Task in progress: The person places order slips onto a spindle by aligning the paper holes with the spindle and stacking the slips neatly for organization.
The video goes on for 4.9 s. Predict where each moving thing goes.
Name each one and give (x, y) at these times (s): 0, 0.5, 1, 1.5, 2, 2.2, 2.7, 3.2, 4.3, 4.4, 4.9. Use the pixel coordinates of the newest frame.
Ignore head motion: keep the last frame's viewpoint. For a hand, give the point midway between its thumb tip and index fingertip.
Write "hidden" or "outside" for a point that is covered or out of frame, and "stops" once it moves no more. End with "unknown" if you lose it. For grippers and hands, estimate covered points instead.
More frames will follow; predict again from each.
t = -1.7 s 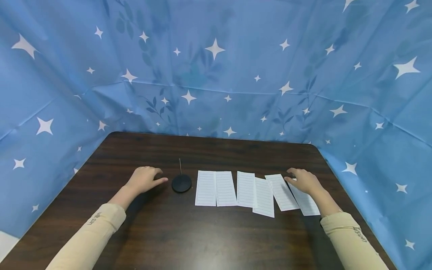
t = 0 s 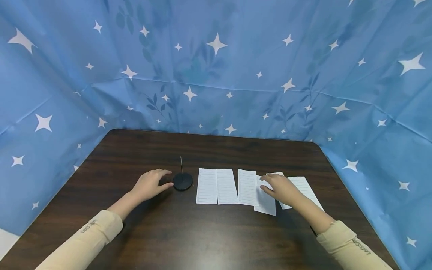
white lined order slip: (227, 187) (227, 187) (227, 187) (227, 187) (227, 187) (227, 187) (227, 187) (227, 187) (227, 187) (227, 187) (230, 202)
left hand: (174, 180) (176, 183) (180, 183) (183, 182) stops
right hand: (265, 185) (251, 192) (236, 198) (226, 193) (219, 192) (217, 191) (215, 186) (213, 185) (211, 185) stops

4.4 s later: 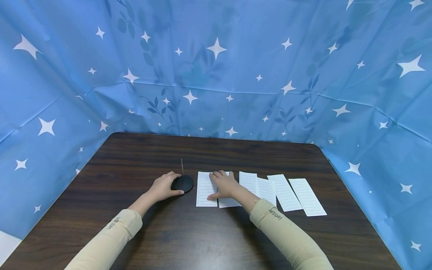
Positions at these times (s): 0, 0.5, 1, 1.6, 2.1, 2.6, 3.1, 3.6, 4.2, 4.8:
white lined order slip: (207, 189) (205, 190) (203, 185) (206, 175) (209, 171) (211, 170) (213, 173) (208, 176) (207, 177) (205, 177)
right hand: (211, 187) (209, 187) (208, 182) (212, 169) (218, 166) (213, 168) (218, 165) (214, 173) stops

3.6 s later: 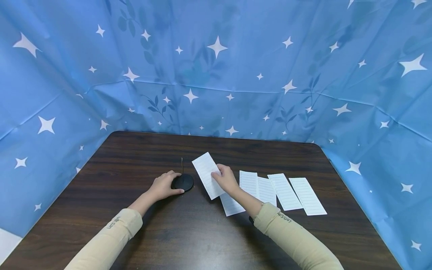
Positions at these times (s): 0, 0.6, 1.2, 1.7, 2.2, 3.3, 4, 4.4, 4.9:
white lined order slip: (209, 175) (207, 176) (205, 176) (204, 172) (200, 171) (194, 169) stops
left hand: (185, 183) (185, 183) (185, 183) (182, 180) (180, 171) (183, 156) stops
right hand: (214, 172) (214, 172) (211, 172) (210, 169) (205, 167) (199, 165) stops

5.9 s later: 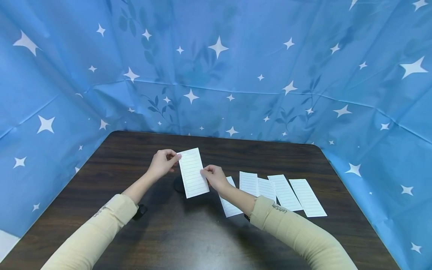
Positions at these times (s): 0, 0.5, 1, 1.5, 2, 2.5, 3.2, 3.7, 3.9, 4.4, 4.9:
white lined order slip: (193, 173) (194, 179) (194, 182) (194, 185) (194, 189) (194, 192) stops
left hand: (183, 158) (182, 163) (182, 168) (182, 171) (183, 175) (183, 178) stops
right hand: (204, 173) (204, 179) (204, 182) (205, 185) (205, 189) (206, 192) stops

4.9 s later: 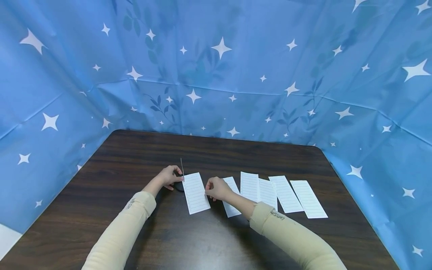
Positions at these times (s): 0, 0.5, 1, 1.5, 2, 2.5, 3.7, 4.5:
white lined order slip: (231, 206) (231, 206) (231, 206) (231, 206) (231, 206) (233, 198) (226, 184) (230, 190)
right hand: (210, 193) (214, 193) (219, 195) (226, 197) (233, 198) (235, 197) (228, 186) (233, 173)

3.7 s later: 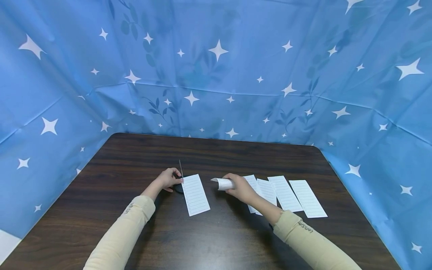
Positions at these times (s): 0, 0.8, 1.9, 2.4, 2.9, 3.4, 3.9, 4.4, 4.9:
white lined order slip: (223, 184) (227, 189) (220, 179) (214, 178) (207, 176) (202, 174) (196, 172) (192, 173) (191, 171)
left hand: (184, 180) (184, 180) (184, 180) (181, 177) (178, 174) (179, 166) (180, 159) stops
right hand: (227, 186) (231, 173) (226, 175) (221, 173) (214, 171) (207, 170) (202, 167) (198, 168) (197, 166)

